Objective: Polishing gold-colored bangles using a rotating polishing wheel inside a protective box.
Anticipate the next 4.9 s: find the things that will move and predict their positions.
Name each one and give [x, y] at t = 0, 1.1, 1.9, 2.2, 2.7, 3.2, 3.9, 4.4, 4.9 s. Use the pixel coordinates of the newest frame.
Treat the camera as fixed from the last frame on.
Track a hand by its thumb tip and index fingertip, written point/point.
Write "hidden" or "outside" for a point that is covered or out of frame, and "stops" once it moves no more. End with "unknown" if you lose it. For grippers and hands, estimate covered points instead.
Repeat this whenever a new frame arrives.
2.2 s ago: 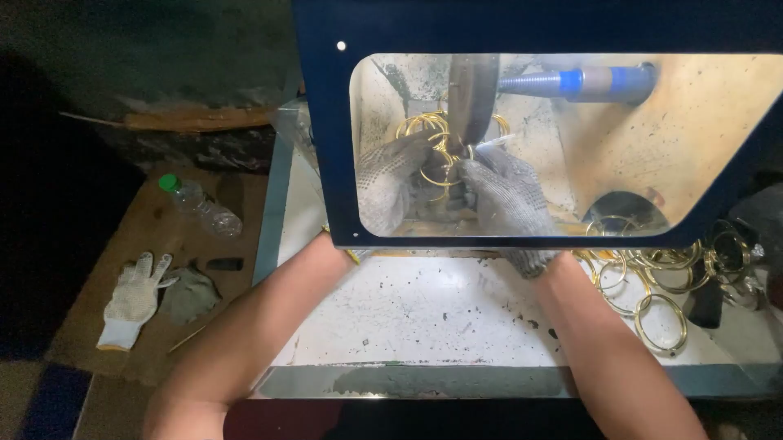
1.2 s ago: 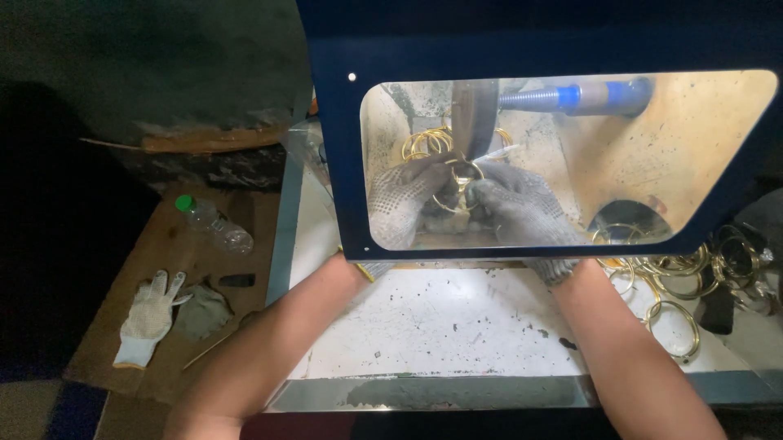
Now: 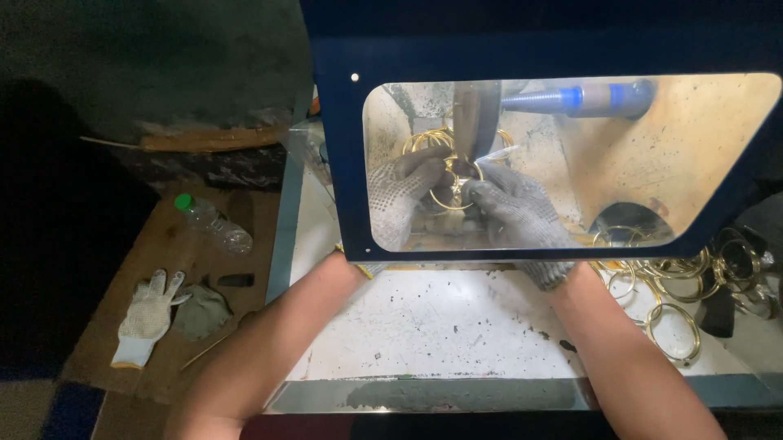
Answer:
right hand: [446, 172]/[446, 175] [447, 181]/[452, 189] [450, 183]/[452, 182] [461, 172]/[461, 171] [451, 171]/[451, 170] [471, 171]/[469, 168] [458, 185]/[454, 177] [452, 179]/[449, 172] [423, 192]/[439, 166]

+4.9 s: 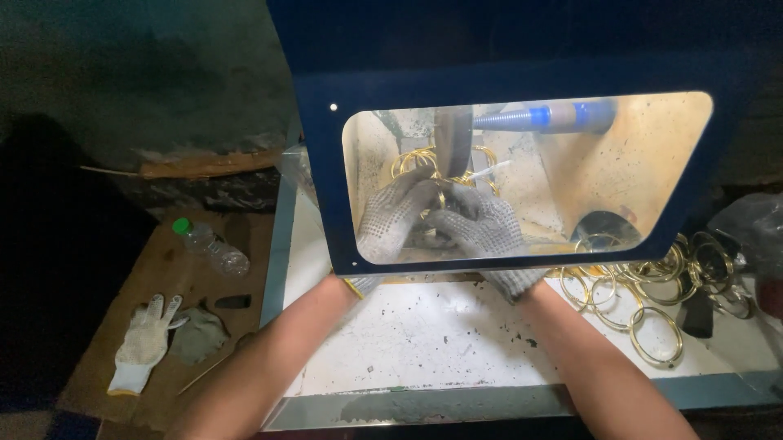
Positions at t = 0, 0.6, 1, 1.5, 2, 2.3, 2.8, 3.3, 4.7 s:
gold bangle: [439, 198] [411, 194] [407, 190] stops
small green polishing compound block: hidden hidden hidden hidden hidden hidden [423, 215] [449, 183] [450, 179]
left hand: [427, 174]/[423, 158] [425, 175]/[421, 162] [380, 209]/[380, 197] [374, 227]/[374, 214] [377, 237]/[377, 223] [376, 238]/[377, 225] [386, 238]/[387, 225] [388, 237]/[388, 226] [388, 230]/[388, 217]
right hand: [410, 212]/[424, 187] [447, 197]/[448, 204] [417, 241]/[422, 234] [414, 265]/[404, 241] [410, 263]/[402, 239] [411, 263]/[403, 241] [403, 248]/[409, 221] [430, 172]/[452, 164] [452, 177]/[465, 147]

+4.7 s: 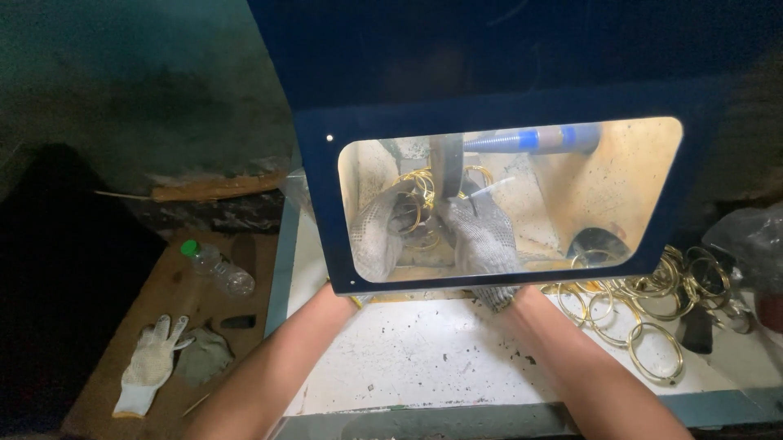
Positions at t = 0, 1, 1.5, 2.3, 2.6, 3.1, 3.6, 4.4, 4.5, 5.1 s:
gold bangle: [405, 213] [413, 221] [413, 225] [430, 224] [426, 217] [425, 218] [426, 226] [433, 227] [437, 228] [425, 218]
small green polishing compound block: [442, 205] [420, 322] [435, 344] stops
left hand: [386, 253]/[386, 241] [387, 252]/[388, 240] [414, 214]/[413, 203] [436, 216]/[431, 196] [430, 210]/[424, 193] [437, 214]/[428, 197] [421, 209]/[418, 199] [417, 207]/[418, 194] [425, 205]/[428, 192] [420, 212]/[418, 189]
right hand: [444, 203]/[457, 174] [409, 317]/[401, 297] [435, 238]/[443, 229] [426, 212]/[437, 213] [424, 215]/[432, 216] [422, 221]/[425, 209] [425, 228]/[422, 208] [436, 219]/[438, 220] [434, 218]/[434, 222] [426, 209]/[426, 214]

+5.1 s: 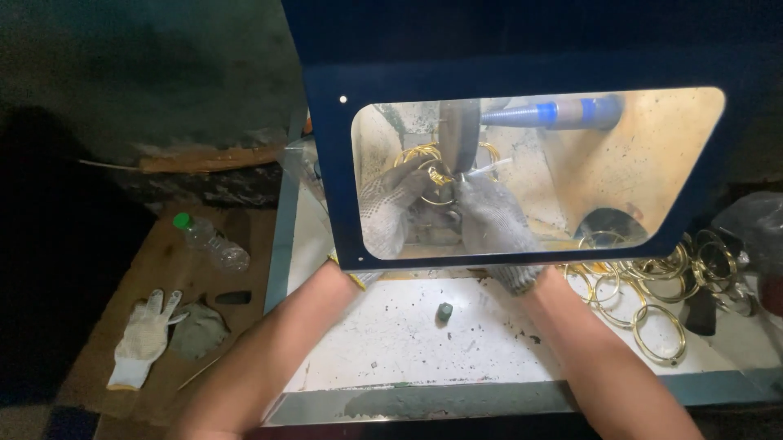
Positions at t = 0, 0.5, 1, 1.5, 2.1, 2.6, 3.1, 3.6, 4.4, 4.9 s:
gold bangle: [438, 182] [442, 194] [438, 194] [445, 211] [443, 209] [439, 195] [455, 195] stops
left hand: [435, 174]/[432, 153] [430, 176]/[432, 157] [429, 171]/[433, 154] [437, 169]/[440, 157] [437, 176]/[436, 169] [431, 167]/[427, 162] [453, 176]/[453, 167] [442, 183]/[444, 174] stops
right hand: [440, 173]/[438, 180] [449, 187]/[445, 191] [410, 199]/[418, 185] [448, 195]/[461, 188] [449, 189]/[455, 188] [441, 190]/[442, 186] [427, 204]/[436, 194] [429, 191]/[438, 185] [428, 187]/[434, 192] [432, 199]/[437, 196]

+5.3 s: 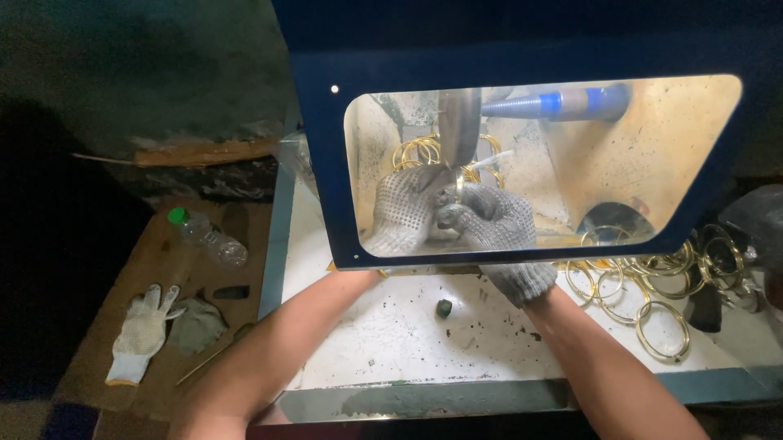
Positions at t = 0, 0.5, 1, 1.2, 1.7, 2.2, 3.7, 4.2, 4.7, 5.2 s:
left hand: [423, 183]/[437, 172] [437, 184]/[440, 188] [438, 180]/[439, 180] [430, 166]/[442, 163] [439, 195]/[451, 190] [441, 176]/[439, 183] [446, 195]/[441, 194] [439, 175]/[438, 185] [435, 207]/[436, 180] [454, 200]/[454, 194]
right hand: [440, 208]/[437, 200] [434, 189]/[434, 197] [432, 183]/[432, 192] [425, 194]/[429, 199] [431, 197]/[430, 193] [441, 185]/[440, 195] [442, 187]/[442, 192] [443, 182]/[446, 190] [448, 207]/[442, 209] [444, 200]/[441, 207]

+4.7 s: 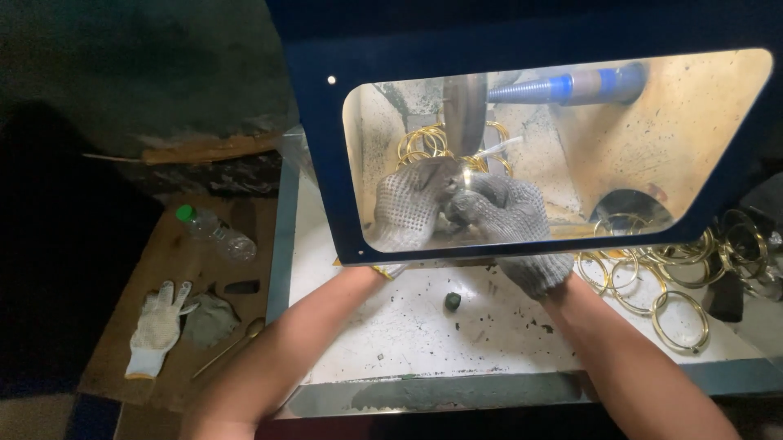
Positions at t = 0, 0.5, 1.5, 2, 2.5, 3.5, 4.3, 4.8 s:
left hand: [440, 198]/[440, 170] [460, 190]/[460, 184] [444, 172]/[444, 177] [448, 176]/[444, 177] [446, 176]/[449, 189] [427, 180]/[432, 181] [433, 197]/[437, 189] [437, 187]/[434, 198]
right hand: [451, 199]/[446, 201] [448, 192]/[445, 199] [444, 176]/[449, 180] [437, 203]/[438, 200] [441, 194]/[445, 183] [431, 191]/[434, 193] [441, 184]/[448, 183] [439, 175]/[441, 189]

